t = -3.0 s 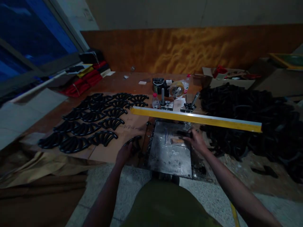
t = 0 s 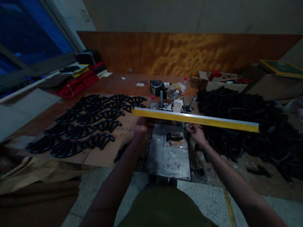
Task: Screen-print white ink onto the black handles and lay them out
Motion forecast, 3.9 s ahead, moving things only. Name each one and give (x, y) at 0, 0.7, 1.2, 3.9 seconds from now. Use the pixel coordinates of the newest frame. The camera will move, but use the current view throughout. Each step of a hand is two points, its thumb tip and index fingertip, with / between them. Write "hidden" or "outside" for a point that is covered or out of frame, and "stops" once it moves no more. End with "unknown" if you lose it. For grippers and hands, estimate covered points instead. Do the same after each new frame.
screen printing frame: (188, 119) (189, 116) (189, 116) (173, 148)
bunch of black handles: (122, 152) (120, 153) (118, 147) (133, 116)
left hand: (148, 115)/(150, 115) (117, 163)/(124, 165) (112, 156)/(113, 158) (148, 136)/(151, 135)
right hand: (189, 129)/(188, 126) (135, 151)/(135, 149) (131, 151)/(130, 147) (194, 125)/(193, 119)

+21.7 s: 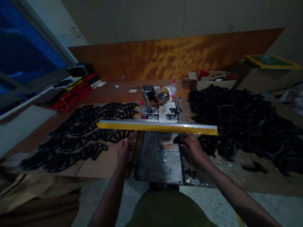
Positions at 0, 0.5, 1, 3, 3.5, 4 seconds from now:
screen printing frame: (160, 127) (160, 140) (161, 154) (160, 126) (160, 126) (154, 150)
black handle: (180, 140) hidden hidden (127, 146) hidden hidden
right hand: (183, 145)/(181, 141) (172, 143)/(168, 139) unknown

